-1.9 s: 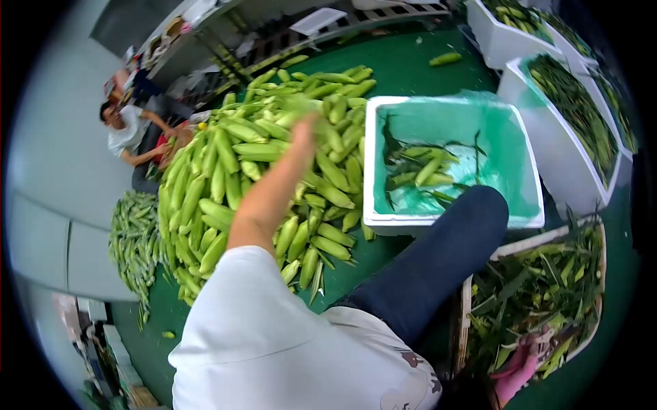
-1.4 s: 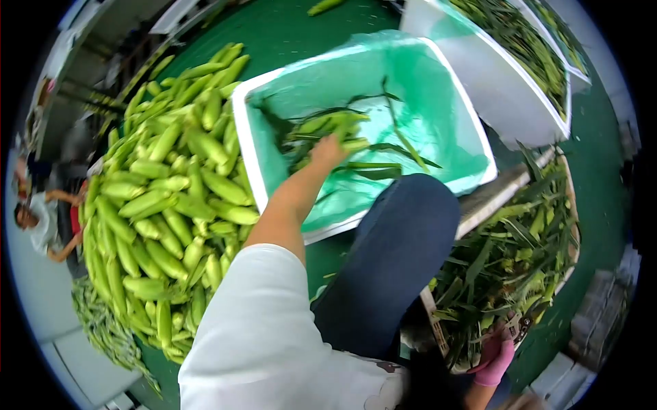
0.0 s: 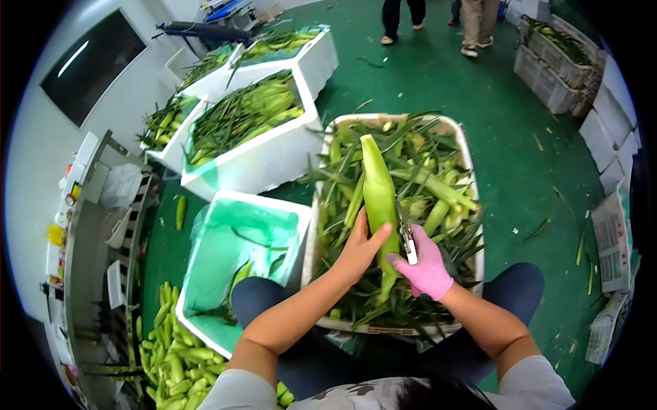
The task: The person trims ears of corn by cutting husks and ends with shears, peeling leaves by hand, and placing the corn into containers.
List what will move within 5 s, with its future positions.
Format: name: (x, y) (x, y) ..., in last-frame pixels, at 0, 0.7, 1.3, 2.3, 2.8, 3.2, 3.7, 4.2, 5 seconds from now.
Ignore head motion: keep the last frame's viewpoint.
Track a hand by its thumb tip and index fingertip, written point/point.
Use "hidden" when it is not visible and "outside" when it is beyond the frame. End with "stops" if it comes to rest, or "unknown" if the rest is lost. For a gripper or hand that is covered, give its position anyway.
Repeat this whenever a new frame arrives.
pruning shears: (407, 238) (422, 240) (451, 203) (405, 225) (403, 233) (408, 241) (408, 256) (410, 249) (396, 178)
green ear of corn: (380, 205) (379, 235) (412, 232) (371, 226) (372, 248) (371, 234) (354, 258) (206, 304) hidden
left hand: (387, 225)/(377, 202) (371, 252)/(371, 237) (394, 265)/(387, 220) (362, 233)/(359, 216) (369, 232)/(386, 239) (376, 252)/(362, 226) (354, 261)/(374, 268) (183, 294)/(208, 276) (250, 302)/(240, 300)
right hand: (393, 257)/(405, 232) (418, 252)/(421, 233) (438, 221)/(431, 212) (393, 254)/(385, 233) (396, 258)/(399, 245) (400, 262)/(407, 220) (414, 289)/(395, 270) (402, 263)/(405, 246) (399, 179)/(385, 161)

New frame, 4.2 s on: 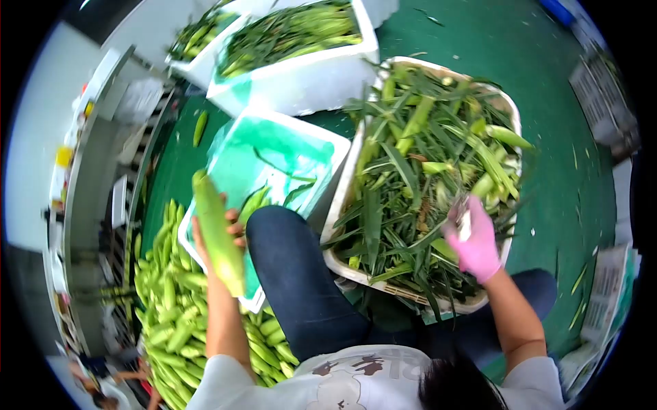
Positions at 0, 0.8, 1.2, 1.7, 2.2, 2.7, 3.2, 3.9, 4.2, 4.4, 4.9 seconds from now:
pruning shears: (461, 215) (443, 136) (469, 169) (479, 209) (476, 200) (468, 213) (482, 212) (478, 210) (490, 207) (488, 209) (495, 216)
green ear of corn: hidden (262, 215) (251, 196) (432, 167) (425, 166) (437, 170) (392, 182) (417, 219) (450, 213) (443, 209) (455, 212)
left hand: (191, 219)/(225, 199) (258, 231)/(248, 227) (258, 213)/(245, 210) (407, 185)/(413, 149) (401, 176)/(419, 149) (423, 179)/(402, 140) (382, 145)/(406, 153) (428, 219)/(432, 211) (438, 227)/(455, 195) (431, 216)/(455, 196) (456, 225)/(436, 211)
right hand: (449, 228)/(456, 211) (446, 138)/(436, 115) (460, 204)/(456, 163) (465, 236)/(465, 205) (463, 218)/(465, 217) (449, 237)/(452, 207) (476, 219)/(488, 200) (468, 237)/(463, 225) (477, 222)/(467, 212) (477, 228)/(470, 211) (472, 235)/(468, 215)

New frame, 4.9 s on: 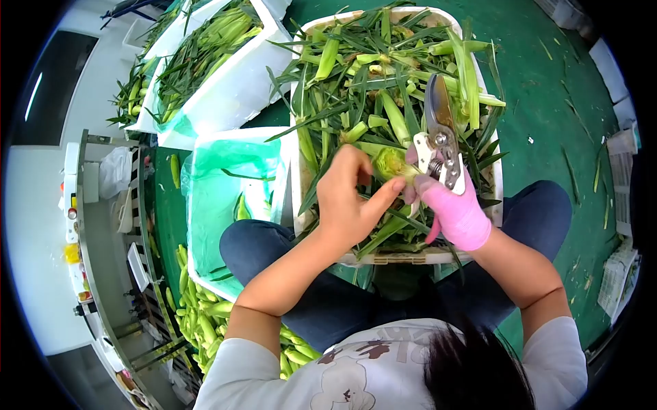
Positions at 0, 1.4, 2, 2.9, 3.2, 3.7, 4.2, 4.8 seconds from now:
pruning shears: (443, 149) (344, 185) (419, 221) (450, 127) (438, 134) (460, 85) (415, 153) (387, 159)
green ear of corn: (390, 164) (188, 346) hidden hidden hidden hidden hidden hidden
green ear of corn: (242, 209) (242, 209) (250, 220) (378, 140) (370, 151) (376, 144) (370, 158) (332, 142)
left hand: (398, 177)/(368, 170) (188, 335)/(191, 338) (260, 234)/(249, 235) (365, 189)/(374, 146) (369, 177)/(362, 152) (357, 142)/(386, 149) (345, 165)/(364, 128) (340, 140)/(334, 132)
right hand: (420, 183)/(409, 160) (357, 214)/(344, 189) (420, 231)/(418, 217) (445, 159)/(445, 100) (437, 149)/(440, 133) (449, 119)/(443, 104) (413, 194)/(409, 161) (385, 193)/(381, 154)

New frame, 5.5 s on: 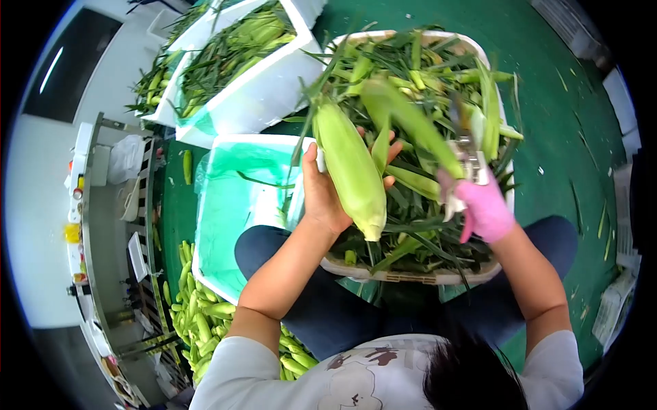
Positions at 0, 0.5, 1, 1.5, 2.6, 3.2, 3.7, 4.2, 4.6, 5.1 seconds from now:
pruning shears: (467, 159) (454, 175) (453, 191) (455, 170) (468, 173) (490, 163) (501, 162) (440, 253) (446, 216) (437, 231)
green ear of corn: (350, 169) (360, 159) (380, 209) (374, 179) (417, 200) (424, 178) (445, 201) (403, 247) (194, 302) hidden
left hand: (311, 140)/(363, 126) (368, 162)/(364, 149) (392, 217)/(394, 191) (357, 158)/(389, 170) (399, 214)/(422, 177) (423, 211)/(399, 206) (384, 175)/(407, 195) (405, 228)/(434, 231) (195, 306)/(207, 298) (259, 252)/(248, 235)
right hand: (454, 186)/(443, 155) (443, 200)/(448, 150) (446, 221)/(438, 169) (459, 207)/(439, 182) (456, 210)/(447, 184) (459, 192)/(453, 165) (506, 177)/(477, 156) (435, 287)/(410, 249) (442, 202)/(431, 194) (426, 221)/(428, 204)

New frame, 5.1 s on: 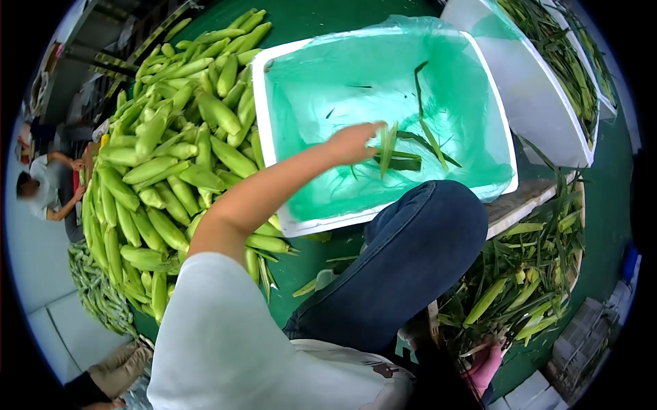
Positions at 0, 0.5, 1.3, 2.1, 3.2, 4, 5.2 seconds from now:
pruning shears: (488, 346) (470, 357) (481, 382) (540, 351) hidden hidden hidden
white foam box with green liner: (382, 128) (382, 128) (382, 128) (365, 97) hidden (528, 50) (632, 168)
bunch of loose corn leaves: (398, 152) (409, 152) (613, 202) hidden hidden hidden hidden
left hand: (375, 156)/(384, 125) (406, 171)/(425, 144) (614, 250)/(603, 217) (301, 185)/(293, 182) unknown
right hand: (497, 340)/(499, 327) (475, 360)/(479, 346) (480, 388)/(487, 368) (537, 351)/(540, 330) unknown

